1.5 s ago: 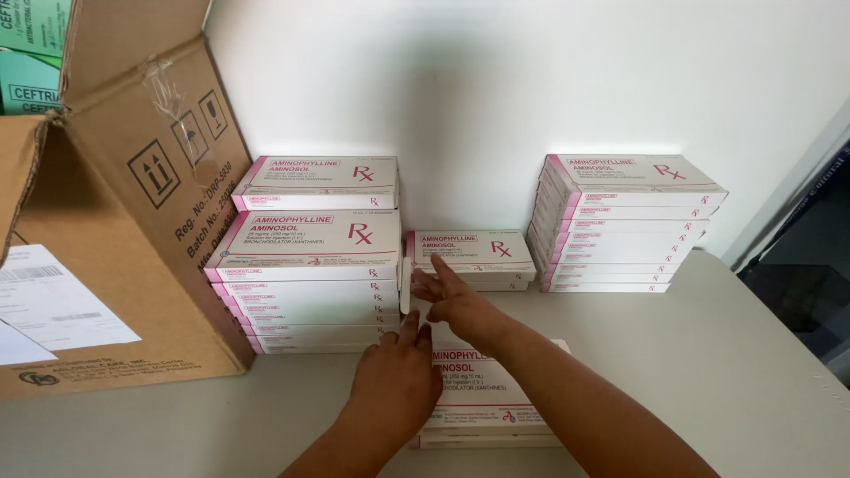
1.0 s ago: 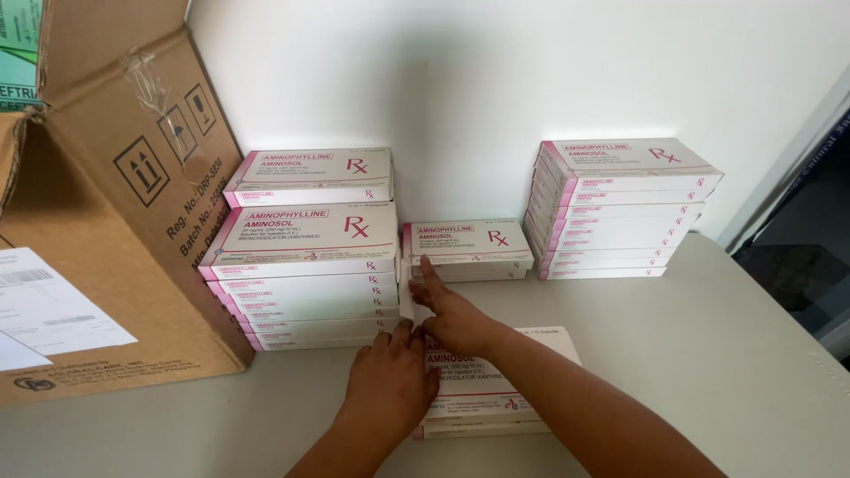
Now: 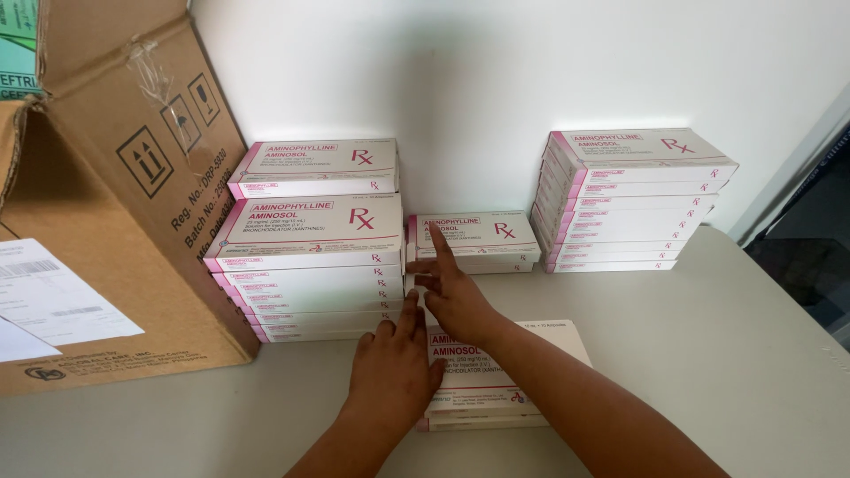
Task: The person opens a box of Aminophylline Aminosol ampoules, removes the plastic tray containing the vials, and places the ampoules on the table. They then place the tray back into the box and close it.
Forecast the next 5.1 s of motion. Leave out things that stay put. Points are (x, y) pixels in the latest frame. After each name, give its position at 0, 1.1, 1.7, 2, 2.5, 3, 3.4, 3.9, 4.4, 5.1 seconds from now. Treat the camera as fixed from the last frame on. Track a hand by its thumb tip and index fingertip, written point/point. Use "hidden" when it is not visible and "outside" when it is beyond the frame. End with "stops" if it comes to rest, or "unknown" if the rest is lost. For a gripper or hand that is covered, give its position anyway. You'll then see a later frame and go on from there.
white and pink Aminophylline box: (499, 365) (499, 365) (499, 365) (499, 365) (499, 365) (499, 365) (499, 365) (499, 365) (504, 363) (489, 433)
left hand: (438, 368)/(414, 311) (442, 368)/(410, 316) (450, 370)/(410, 318) (451, 372)/(408, 323) (451, 371)/(413, 321) (449, 356)/(409, 306) (441, 351)/(422, 300) (416, 364)/(390, 356) (418, 372)/(408, 332) (381, 397)/(408, 374)
right hand: (432, 298)/(431, 224) (416, 254)/(423, 211) (418, 253)/(412, 214) (418, 252)/(411, 214) (414, 250)/(418, 211) (417, 287)/(429, 230) (433, 294)/(445, 238) (595, 314)/(596, 284) (586, 382)/(602, 338) (604, 416)/(611, 408)

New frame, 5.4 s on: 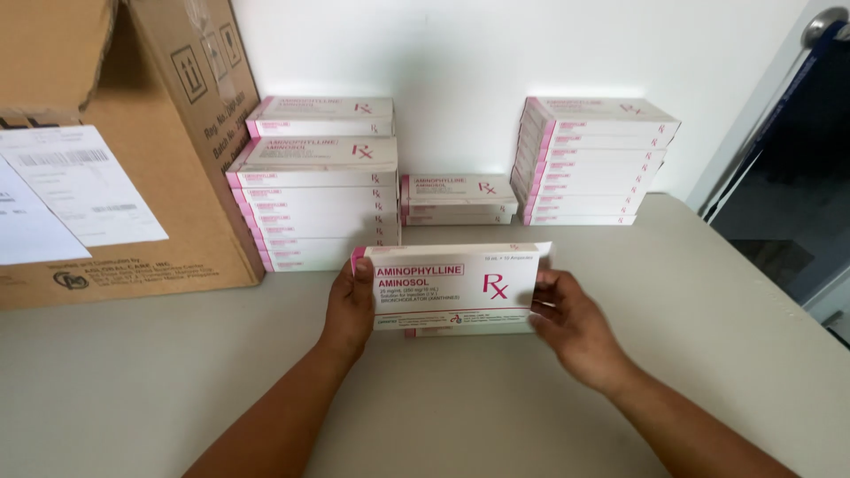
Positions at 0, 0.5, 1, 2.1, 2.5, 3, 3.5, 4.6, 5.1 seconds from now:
white and pink Aminophylline box: (452, 288) (455, 292) (458, 293) (394, 301) (480, 363) (501, 397) stops
clear plastic ampoule tray: hidden hidden hidden (578, 253) (539, 249) (485, 292) (478, 306) (467, 295) (468, 294)
clear glass ampoule: hidden hidden hidden hidden hidden (564, 304) (550, 311) (529, 300) (531, 295)
clear glass ampoule: hidden hidden hidden hidden hidden (548, 305) (534, 314) (514, 301) (516, 297)
clear glass ampoule: hidden hidden hidden hidden hidden (531, 305) (519, 315) (499, 302) (501, 300)
clear glass ampoule: hidden hidden hidden hidden hidden (515, 305) (502, 316) (483, 303) (487, 302)
clear glass ampoule: hidden hidden hidden hidden hidden (498, 305) (486, 318) (468, 303) (472, 305)
clear glass ampoule: hidden hidden hidden hidden hidden (480, 305) (468, 319) (453, 304) (457, 307)
clear glass ampoule: hidden hidden hidden hidden hidden (461, 305) (452, 320) (438, 305) (441, 309)
clear glass ampoule: hidden hidden hidden hidden hidden (444, 305) (435, 322) (422, 305) (426, 310)
left hand: (363, 259)/(386, 258) (369, 260)/(388, 264) (369, 251)/(392, 264) (317, 250)/(333, 259) (410, 324)/(411, 310) (394, 259)/(431, 272) (405, 336)/(424, 284) (397, 315)/(407, 273) (399, 319)/(413, 276)
right hand: (532, 313)/(527, 282) (526, 300)/(510, 285) (544, 281)/(535, 277) (660, 244)/(633, 242) (631, 243)/(599, 239) (583, 271)/(559, 264) (566, 269)/(532, 275) (544, 300)/(538, 282) (525, 320)/(533, 266)

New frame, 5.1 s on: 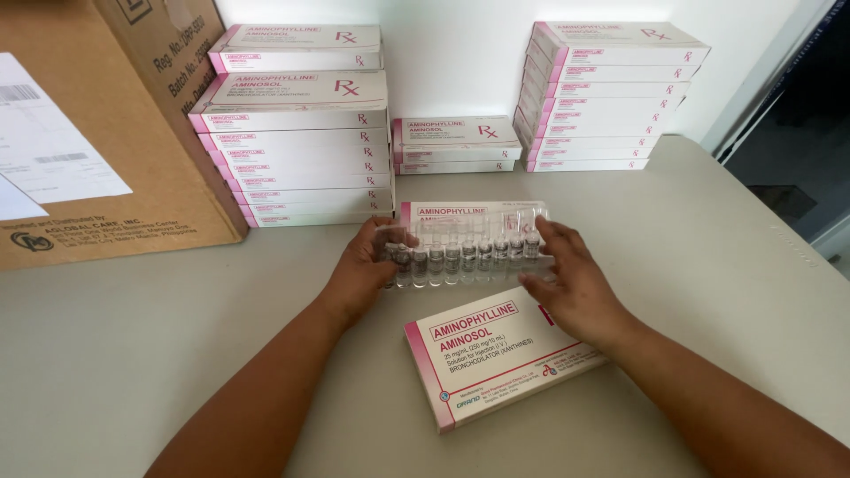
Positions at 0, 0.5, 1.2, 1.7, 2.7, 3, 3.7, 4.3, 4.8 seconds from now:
clear glass ampoule: (533, 248) (528, 254) (527, 256) (526, 248) (549, 246) (587, 220) (580, 235) stops
clear glass ampoule: (517, 251) (512, 255) (512, 257) (510, 250) (517, 253) (516, 253) (516, 252) (519, 256) (545, 248)
right hand: (525, 275)/(536, 218) (536, 266)/(537, 233) (543, 263)/(535, 231) (537, 268)/(532, 228) (566, 227)/(575, 225) (607, 199)/(618, 200) (594, 211)/(610, 204) (525, 267)/(530, 234) (564, 233)/(570, 230)

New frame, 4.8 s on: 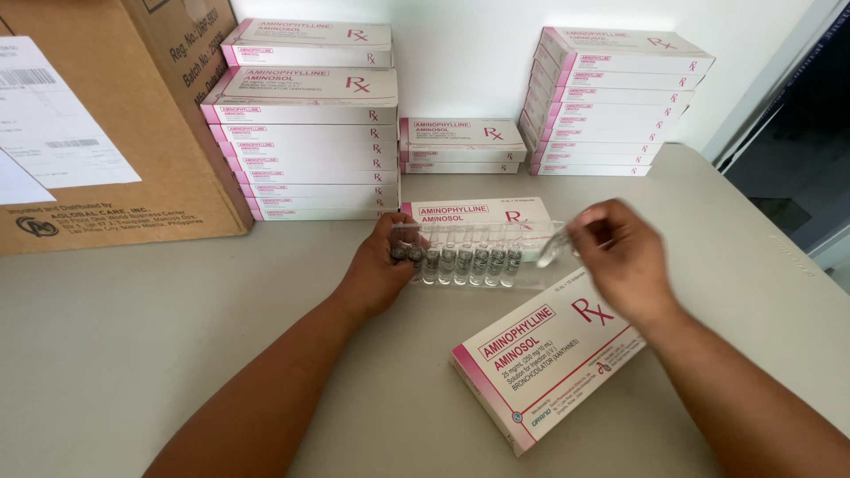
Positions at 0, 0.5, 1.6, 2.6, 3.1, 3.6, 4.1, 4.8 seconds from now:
clear plastic ampoule tray: (478, 255) (481, 256) (478, 255) (481, 256) (479, 259) (494, 263) (492, 257) (492, 252)
clear glass ampoule: (552, 248) (611, 240) (603, 244) stops
clear glass ampoule: (513, 263) (515, 264) (514, 262) (625, 251) stops
clear glass ampoule: (497, 263) (498, 264) (497, 263) (501, 264) (498, 268) (514, 269) (602, 247) (636, 256)
clear glass ampoule: (481, 263) (482, 264) (481, 263) (485, 264) (483, 267) (499, 269) (498, 263) (498, 258)
clear glass ampoule: (465, 263) (466, 264) (464, 264) (468, 264) (466, 267) (482, 271) (482, 267) (482, 261)
clear glass ampoule: (448, 263) (450, 264) (448, 264) (453, 263) (451, 266) (466, 272) (465, 268) (466, 263)
clear glass ampoule: (432, 263) (434, 263) (432, 264) (436, 263) (435, 267) (450, 273) (450, 270) (450, 265)
left hand: (409, 265)/(414, 228) (414, 265)/(416, 229) (416, 265)/(415, 228) (417, 268)/(420, 229) (422, 266)/(418, 230) (428, 283)/(431, 238) (426, 283)/(428, 235) (422, 278)/(426, 229)
right hand: (572, 233)/(578, 231) (620, 222)/(630, 226) (521, 279)/(525, 242) (632, 240)/(649, 238) (628, 235)/(663, 214) (523, 285)/(523, 243) (612, 216)/(618, 215) (646, 241)/(653, 229)

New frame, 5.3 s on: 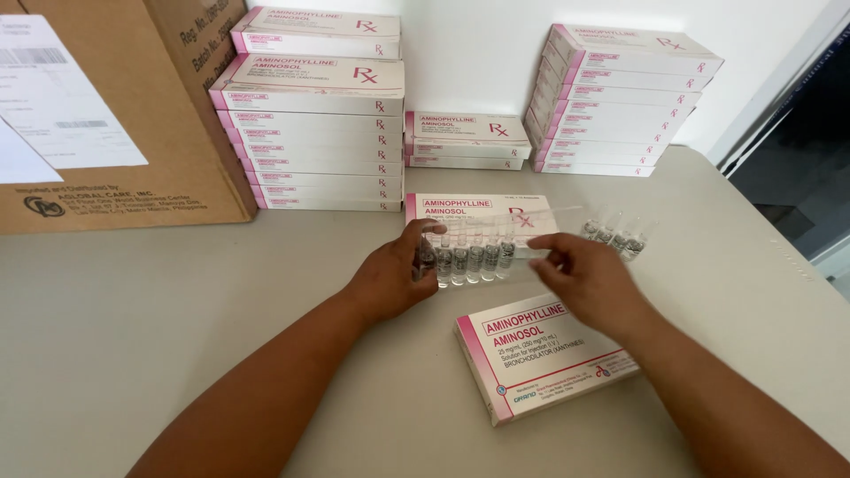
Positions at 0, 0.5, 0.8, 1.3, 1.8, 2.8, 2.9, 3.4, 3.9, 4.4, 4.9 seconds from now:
clear plastic ampoule tray: (502, 248) (503, 259) (480, 246) (480, 247) (480, 247) (483, 260) (476, 256) (479, 257) (489, 264) (499, 270) (497, 268)
clear glass ampoule: (506, 254) (522, 271) (599, 250) (581, 248) (581, 246) hidden hidden hidden hidden hidden hidden
clear glass ampoule: (490, 258) (492, 267) (459, 253) (464, 254) (464, 255) (568, 261) (601, 261) (595, 257) hidden hidden hidden
clear glass ampoule: (474, 260) (476, 267) (442, 253) (447, 253) (448, 255) (449, 267) (443, 263) (447, 263) (459, 270) (473, 278) (471, 279)
clear glass ampoule: (460, 263) (459, 267) (426, 252) (431, 253) (432, 255) (433, 267) (427, 263) (432, 262) (442, 270) (456, 280) (456, 278)
left hand: (431, 277)/(437, 228) (429, 281)/(437, 230) (401, 264)/(401, 222) (402, 267)/(403, 226) (404, 266)/(404, 226) (408, 277)/(410, 238) (403, 273)/(403, 235) (406, 272)/(406, 237) (414, 279)/(415, 243) (428, 293)/(431, 247) (428, 292)/(433, 246)
right hand: (537, 263)/(535, 251) (529, 254)/(537, 254) (614, 227)/(623, 212) (589, 238)/(596, 228) (592, 232)/(604, 215) (588, 239)/(592, 233) (614, 233)/(620, 223) (599, 246)/(610, 233) (519, 274)/(510, 249) (480, 288)/(471, 259) (477, 293)/(470, 259)

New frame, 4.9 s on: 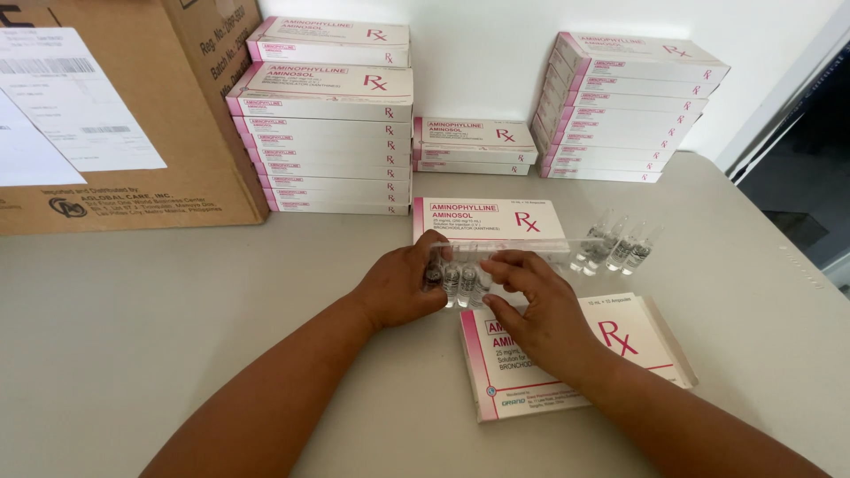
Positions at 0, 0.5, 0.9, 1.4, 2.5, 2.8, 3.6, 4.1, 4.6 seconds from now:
clear plastic ampoule tray: (507, 272) (503, 269) (504, 270) (505, 268) (528, 275) (525, 280) (485, 262) (484, 262) (510, 256)
clear glass ampoule: (482, 283) (636, 266) (623, 257) (621, 254) hidden hidden hidden hidden hidden
clear glass ampoule: (466, 281) (456, 277) (457, 275) (458, 276) (481, 291) (486, 299) (653, 256) (625, 261) (618, 261)
left hand: (439, 296)/(443, 250) (430, 287)/(431, 248) (430, 286)/(431, 248) (431, 284)/(431, 248) (455, 312)/(457, 266) (455, 313)/(459, 265) (414, 274)/(414, 243) (414, 278)/(413, 244) (436, 282)/(435, 250)
right hand: (488, 298)/(481, 263) (644, 238)/(661, 218) (635, 239)/(644, 230) (641, 230)/(648, 218) (507, 287)/(481, 268) (514, 295)/(498, 281) (684, 241)/(678, 237) (647, 254)/(640, 246) (616, 228)/(608, 215)

